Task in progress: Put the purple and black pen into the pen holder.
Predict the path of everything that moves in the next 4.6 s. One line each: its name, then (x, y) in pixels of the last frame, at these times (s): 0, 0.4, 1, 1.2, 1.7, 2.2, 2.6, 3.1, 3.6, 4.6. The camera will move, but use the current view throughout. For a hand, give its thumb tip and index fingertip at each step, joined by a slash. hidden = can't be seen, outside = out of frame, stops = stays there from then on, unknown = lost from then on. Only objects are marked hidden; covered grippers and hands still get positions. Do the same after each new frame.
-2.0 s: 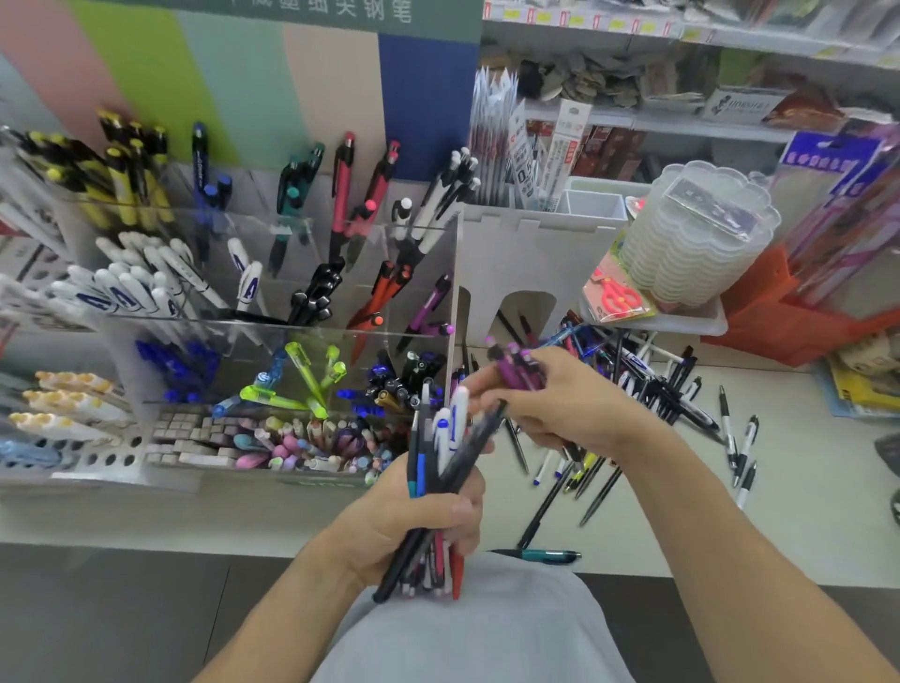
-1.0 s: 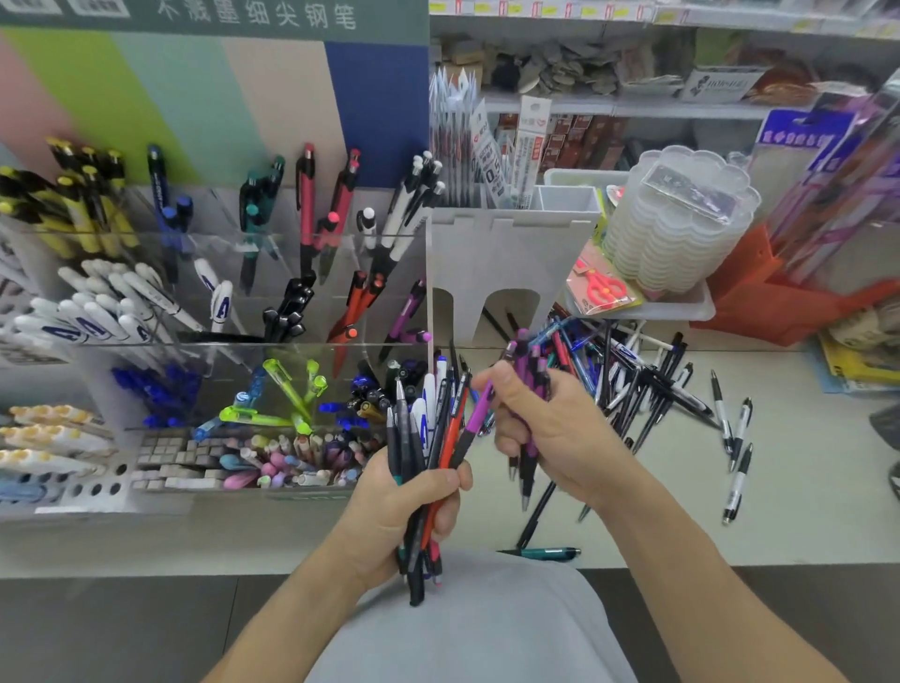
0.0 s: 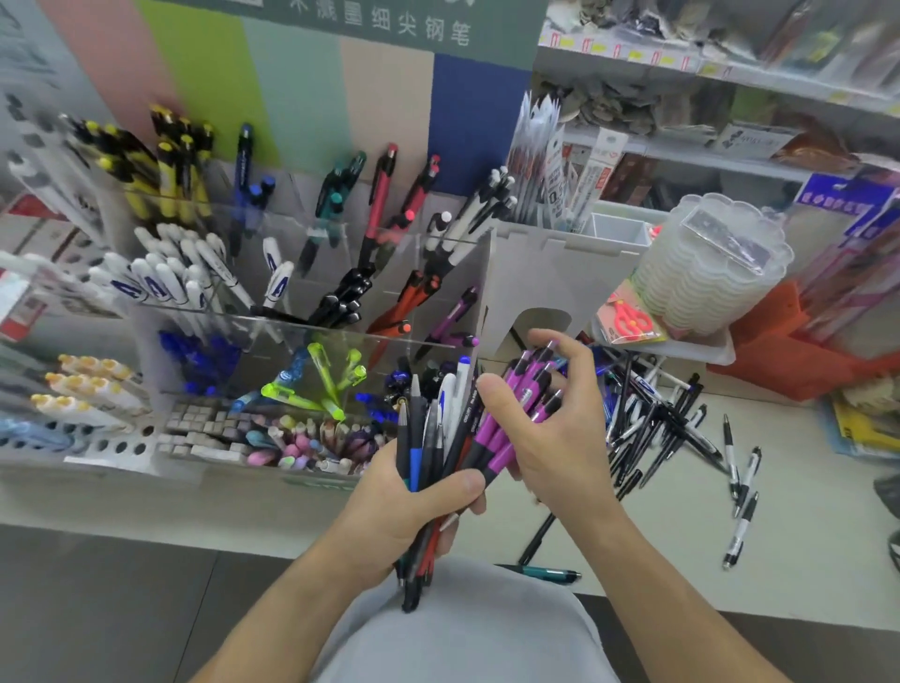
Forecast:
bundle of assorted pens: (427, 479) (387, 474) (340, 422) (344, 423) (352, 428) (389, 454) (355, 446) (351, 460) (352, 458) (413, 505)
bunch of purple and black pens: (512, 415) (470, 416) (508, 291) (465, 325) (452, 321) stops
orange and black pen: (450, 486) (405, 494) (361, 425) (363, 422) (375, 434) (420, 452) (481, 286) (396, 300) hidden hidden
bunch of white pens with blue clips: (449, 415) (410, 408) (341, 355) (342, 355) (349, 360) (408, 391) (355, 384) (351, 400) (356, 398) (459, 446)
blue and black pen: (416, 458) (371, 457) (317, 408) (320, 410) hidden hidden hidden hidden (344, 449) (415, 497)
left hand: (486, 481)/(483, 478) (448, 484)/(445, 464) (380, 397)/(380, 432) (382, 398)/(380, 430) (389, 391)/(402, 423) (439, 439)/(445, 448) (400, 415)/(408, 424) (396, 439)/(402, 415) (387, 430)/(411, 404) (465, 488)/(472, 483)
right hand: (475, 379)/(519, 341) (445, 375)/(471, 384) (500, 258)/(517, 259) (454, 310)/(471, 307) (454, 317)/(471, 300) (427, 371)/(426, 340) (531, 259)/(552, 243) (382, 337)/(403, 285) (407, 278)/(420, 291) (438, 425)/(444, 424)

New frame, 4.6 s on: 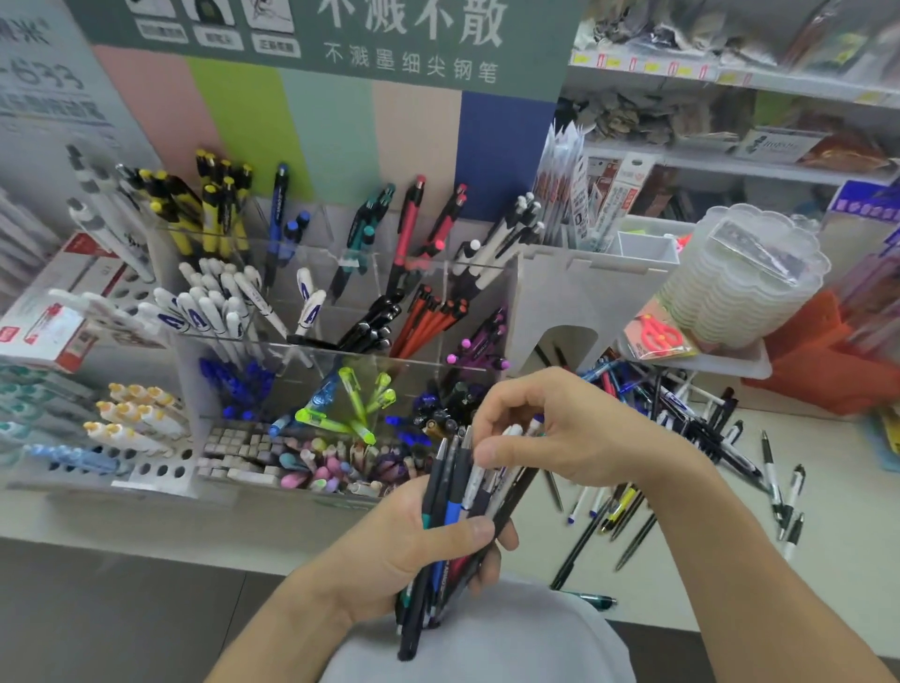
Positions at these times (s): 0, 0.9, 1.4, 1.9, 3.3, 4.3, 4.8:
bundle of assorted pens: (447, 532) (464, 519) (455, 511) (449, 527) (273, 445) (286, 504) (364, 546)
bunch of white pens with blue clips: (492, 472) (540, 471) (538, 434) (558, 424) (395, 453) (299, 315) (299, 315)
pair of slim black pens: hidden hidden hidden hidden hidden (321, 489) (451, 487)
blue and black pen: (449, 524) (465, 502) (454, 497) (448, 508) hidden (283, 497) (366, 541)
teal and black pen: hidden hidden hidden hidden hidden (254, 563) (342, 581)
left hand: (500, 515)/(505, 509) (526, 504)/(517, 491) (503, 491)/(512, 479) (504, 516)/(529, 499) (312, 402)/(318, 449) (323, 452)/(348, 441) (403, 510)/(449, 462)
right hand: (470, 452)/(477, 449) (559, 406)/(559, 408) (545, 390)/(526, 404) (532, 390)/(521, 420) (367, 438)/(387, 457) (314, 374)/(310, 345) (448, 384)/(444, 378)

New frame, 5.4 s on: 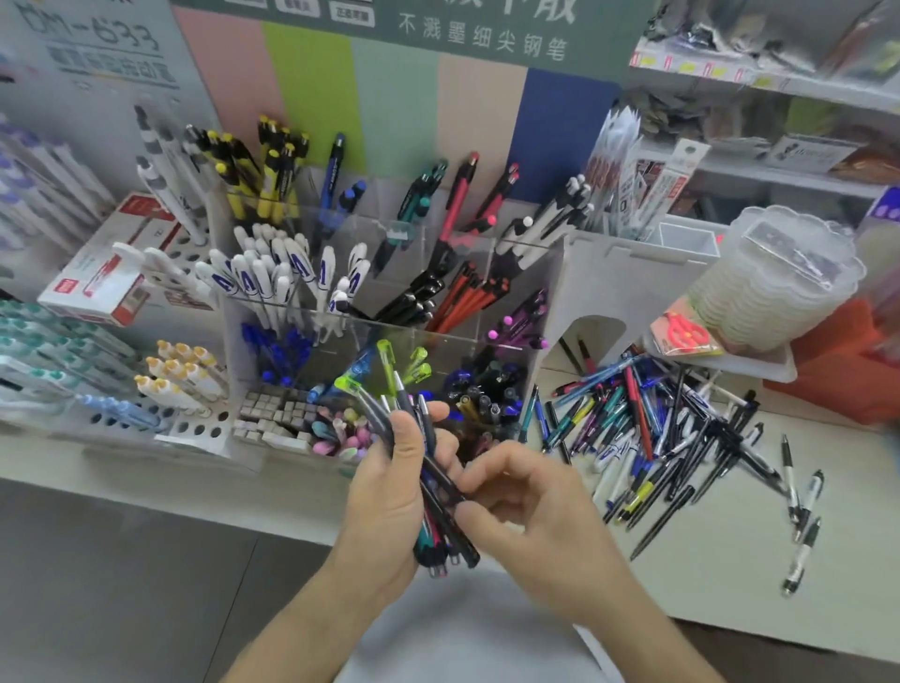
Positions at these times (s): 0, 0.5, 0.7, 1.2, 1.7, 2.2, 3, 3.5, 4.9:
bundle of assorted pens: (419, 479) (369, 447) (368, 455) (408, 459) (457, 488) (450, 493) (431, 443) (387, 405) (389, 420)
pair of slim black pens: (429, 493) (451, 325) (451, 279) (413, 296) stops
purple and black pen: hidden hidden hidden (420, 458) (472, 479) (525, 446) (558, 268) (406, 364) (512, 326)
pair of pink and black pens: (417, 496) (398, 486) (391, 482) (434, 467) (477, 504) (465, 506) (452, 463) (411, 398) (405, 432)
blue and black pen: hidden hidden hidden (405, 456) (455, 501) (460, 493) (443, 450) (411, 404) hidden
teal and black pen: (377, 508) (369, 490) (366, 483) (386, 476) (434, 494) (430, 506) (408, 464) (381, 424) (376, 430)
left hand: (404, 409)/(449, 408) (363, 366)/(392, 394) (386, 391)/(390, 399) (434, 399)/(466, 417) (486, 442)/(518, 433) (477, 459)/(493, 442) (442, 402)/(463, 371) (381, 355)/(412, 337) (389, 353)/(401, 356)
right hand: (456, 510)/(460, 493) (511, 369)/(502, 354) (490, 265)/(477, 252) (440, 377)/(437, 351) (486, 418)/(483, 389) (535, 379)/(536, 363) (608, 255)/(639, 230) (446, 394)/(468, 390) (493, 328)/(520, 302)

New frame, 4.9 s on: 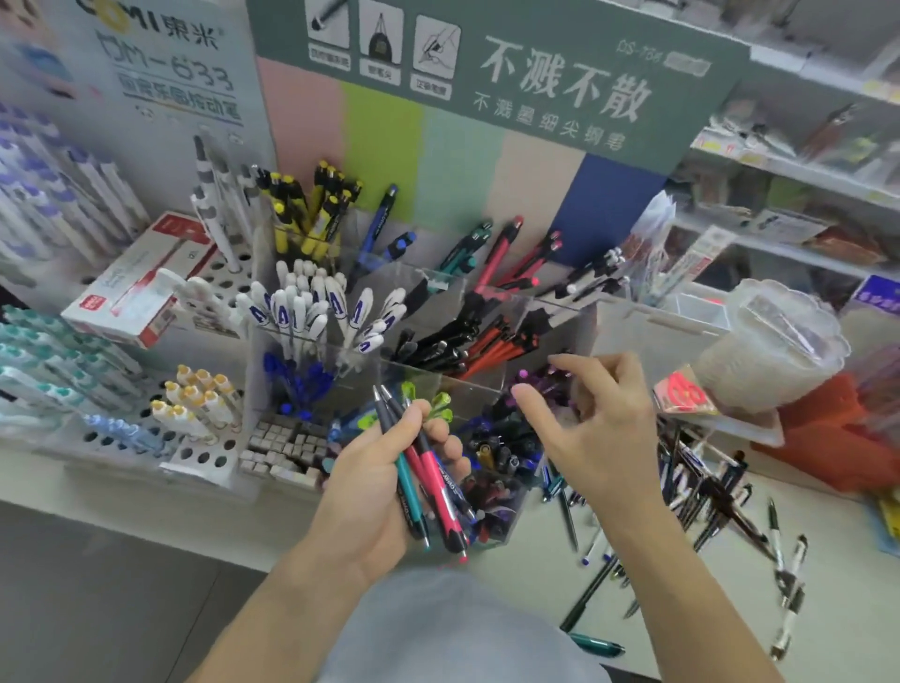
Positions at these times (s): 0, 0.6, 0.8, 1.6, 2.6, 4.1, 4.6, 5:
bundle of assorted pens: (422, 472) (437, 458) (436, 453) (402, 447) (381, 395) hidden hidden hidden
pair of pink and black pens: (437, 486) (451, 462) (457, 452) (495, 428) (500, 267) hidden hidden (513, 269)
blue and black pen: hidden hidden (448, 445) (421, 418) (404, 375) (409, 227) (413, 214) hidden
teal and black pen: (408, 482) (426, 478) (438, 475) (408, 459) (386, 422) (499, 202) (462, 240) (470, 240)
left hand: (425, 403)/(438, 407) (424, 399)/(437, 392) (420, 395)/(431, 389) (394, 398)/(412, 383) (359, 341)/(391, 347) (441, 228)/(445, 171) (429, 218)/(421, 198) (458, 189)/(430, 179)
right hand: (524, 384)/(549, 360) (454, 505)/(477, 483) (466, 478)/(486, 463) (552, 449)/(552, 421) (536, 232)/(536, 217) (473, 221)/(497, 156) (452, 261)/(464, 233) (622, 241)/(626, 250)

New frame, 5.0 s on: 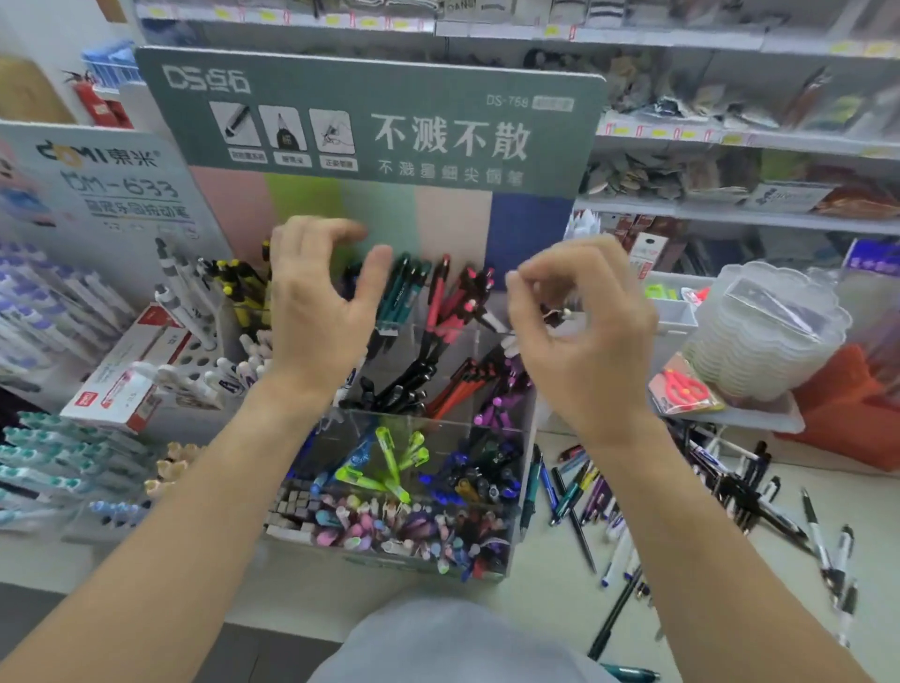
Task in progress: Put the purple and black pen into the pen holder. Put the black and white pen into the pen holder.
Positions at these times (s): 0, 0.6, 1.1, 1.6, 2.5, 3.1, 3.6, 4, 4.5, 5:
teal and black pen: (629, 673) (646, 675) (653, 617) (648, 582) hidden hidden hidden hidden hidden hidden
handful of mixed pens: hidden hidden (559, 496) (559, 496) (556, 482) (590, 501) (611, 534) (611, 542) (601, 542) (665, 535)
yellow and black pen: hidden hidden (586, 481) (586, 481) (586, 481) (586, 481) (604, 489) (606, 490) (569, 492) (534, 492)
left hand: (377, 246)/(354, 240) (611, 554)/(601, 543) (616, 590)/(596, 583) (610, 597)/(603, 585) (558, 509)/(535, 489) (592, 493)/(554, 501) (620, 516)/(601, 531) (648, 552)/(622, 556) (626, 557)/(615, 558) (708, 572)/(691, 567)
right hand: (529, 270)/(532, 278) (638, 678)/(671, 638) (678, 605)/(682, 588) (709, 561)/(729, 553) (693, 540)/(732, 525) (641, 545)/(673, 513) (618, 539)/(633, 542) (623, 536)/(623, 545) (649, 519)/(631, 540) (668, 452)/(667, 430)

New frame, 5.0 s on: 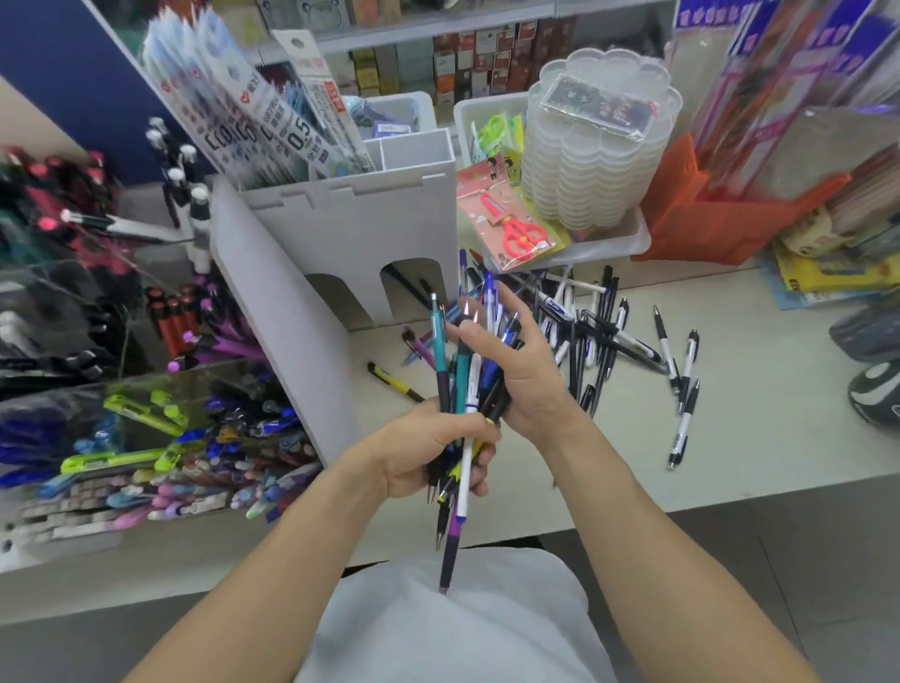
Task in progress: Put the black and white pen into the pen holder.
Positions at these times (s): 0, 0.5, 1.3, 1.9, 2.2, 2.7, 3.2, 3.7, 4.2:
handful of mixed pens: (464, 415) (491, 412) (522, 448) (509, 446) (491, 459) (440, 471) (369, 527) (327, 525) (328, 498)
pair of teal and black pens: (450, 359) (480, 379) (513, 426) (494, 407) (479, 423) (432, 418) (368, 480) (328, 470) (388, 365)
left hand: (503, 441)/(492, 438) (522, 456)/(521, 434) (559, 480)/(557, 469) (530, 455)/(535, 438) (526, 488)/(531, 475) (487, 473)/(479, 448) (417, 520)/(407, 494) (370, 533)/(368, 500) (364, 479)/(358, 465)
right hand: (455, 327)/(477, 295) (466, 350)/(510, 287) (522, 381)/(552, 331) (499, 413)/(519, 357) (491, 420)/(493, 367) (445, 411)/(446, 385) (349, 444)/(355, 440) (328, 430)/(330, 428) (429, 351)/(419, 345)

